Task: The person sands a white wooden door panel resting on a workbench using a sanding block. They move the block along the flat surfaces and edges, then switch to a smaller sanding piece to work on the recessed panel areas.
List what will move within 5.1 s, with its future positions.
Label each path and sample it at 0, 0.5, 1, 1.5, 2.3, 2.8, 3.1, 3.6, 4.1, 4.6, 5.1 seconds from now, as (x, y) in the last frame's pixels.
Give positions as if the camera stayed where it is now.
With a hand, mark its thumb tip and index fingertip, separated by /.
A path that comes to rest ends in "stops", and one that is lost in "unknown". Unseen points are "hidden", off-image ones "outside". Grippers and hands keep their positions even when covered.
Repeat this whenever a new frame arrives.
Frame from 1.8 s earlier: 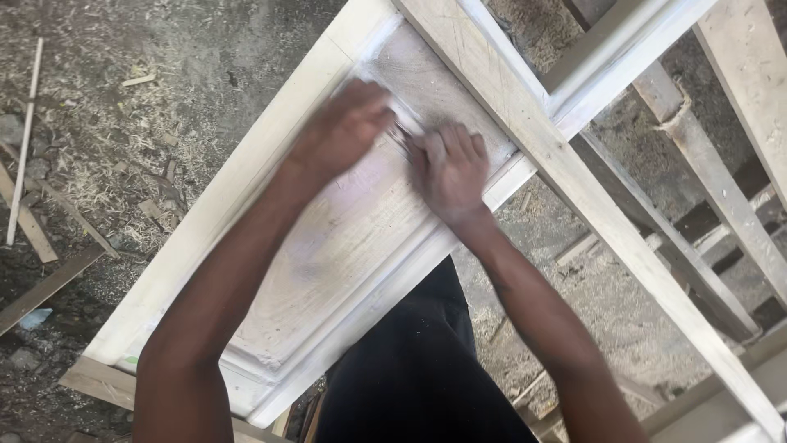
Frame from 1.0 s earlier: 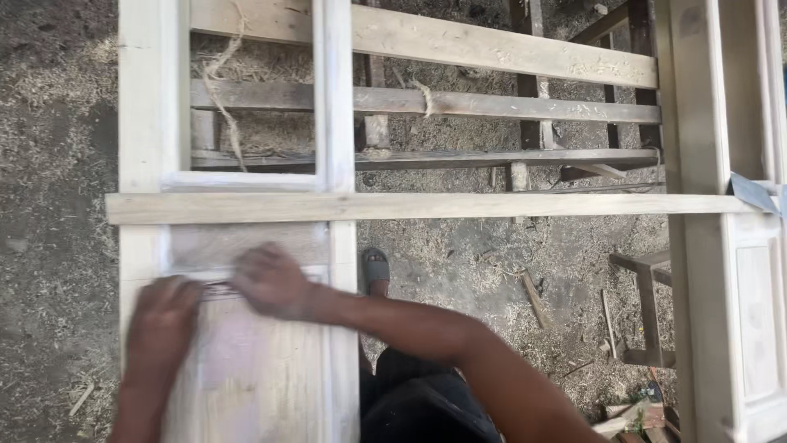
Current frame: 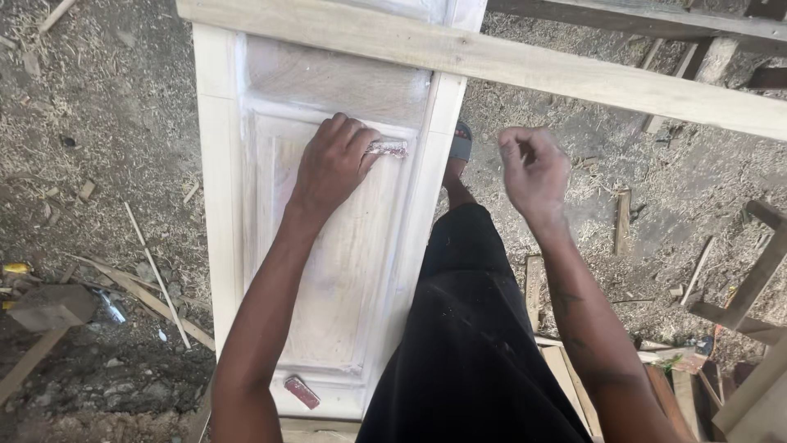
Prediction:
small folded piece of sandpaper: (384, 148) (349, 129) (354, 127) (378, 129) (363, 128) (371, 136) (354, 127) (351, 126) (361, 135) (400, 141) (404, 132)
left hand: (378, 154)/(373, 137) (339, 134)/(339, 126) (344, 134)/(345, 128) (372, 133)/(372, 128) (354, 134)/(352, 134) (371, 139)/(368, 137) (352, 129)/(349, 129) (341, 128)/(345, 127) (365, 142)/(360, 136) (394, 147)/(394, 144) (406, 135)/(398, 130)
right hand: (501, 135)/(499, 141) (442, 99)/(463, 82) (441, 95)/(461, 80) (440, 94)/(470, 77) (437, 100)/(473, 86) (428, 102)/(471, 86) (431, 102)/(471, 86) (435, 94)/(479, 77) (420, 102)/(463, 84) (426, 104)/(469, 88) (427, 106)/(465, 89)

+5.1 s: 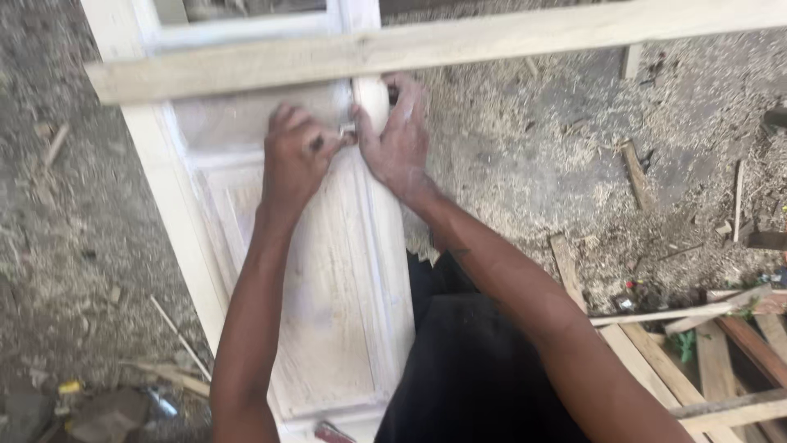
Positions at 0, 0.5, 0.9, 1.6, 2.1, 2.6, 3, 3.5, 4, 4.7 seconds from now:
small folded piece of sandpaper: (342, 137) (344, 133) (339, 144) (338, 132) (346, 136) (315, 133) (320, 135) (341, 137) (341, 147) (323, 150)
left hand: (346, 139)/(335, 136) (351, 143)/(334, 138) (351, 150)/(332, 152) (352, 138)/(328, 143) (355, 145)/(337, 153) (329, 142)/(309, 161) (334, 142)/(321, 157) (358, 141)/(346, 159) (352, 147)/(346, 160) (316, 151)/(318, 150)
right hand: (357, 105)/(391, 78) (384, 85)/(399, 68) (376, 90)/(395, 71) stops

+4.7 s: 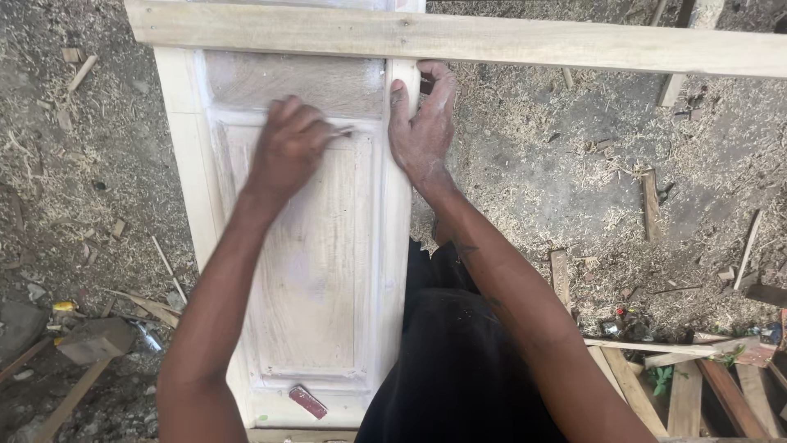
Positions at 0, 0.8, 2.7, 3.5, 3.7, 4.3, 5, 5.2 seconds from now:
small folded piece of sandpaper: (341, 130) (293, 123) (299, 147) (285, 135) (289, 135) (238, 134) (228, 128) (284, 148)
left hand: (334, 130)/(335, 130) (295, 126)/(290, 123) (203, 215)/(181, 240) unknown
right hand: (402, 81)/(423, 65) (403, 79)/(425, 65) (315, 142)/(292, 145) (329, 135)/(285, 139) (326, 138)/(275, 141) (302, 184)/(251, 136) (292, 172)/(245, 125) (324, 184)/(275, 142)

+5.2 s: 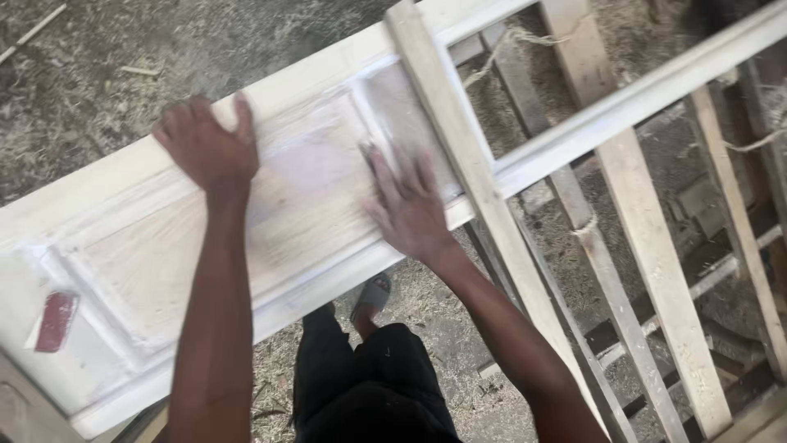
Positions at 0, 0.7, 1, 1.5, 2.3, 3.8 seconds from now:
small folded piece of sandpaper: (369, 155) (345, 118) (347, 141) (255, 130) (96, 230) (147, 190)
left hand: (237, 104)/(209, 109) (235, 100)/(206, 109) (223, 104)/(201, 101) (283, 167)/(264, 132) (120, 263)/(99, 236) (163, 221)/(154, 202)
right hand: (357, 200)/(370, 146) (356, 164)/(350, 125) (382, 162)/(353, 137) (290, 149)/(265, 137) (126, 258)/(97, 225) (183, 213)/(161, 192)

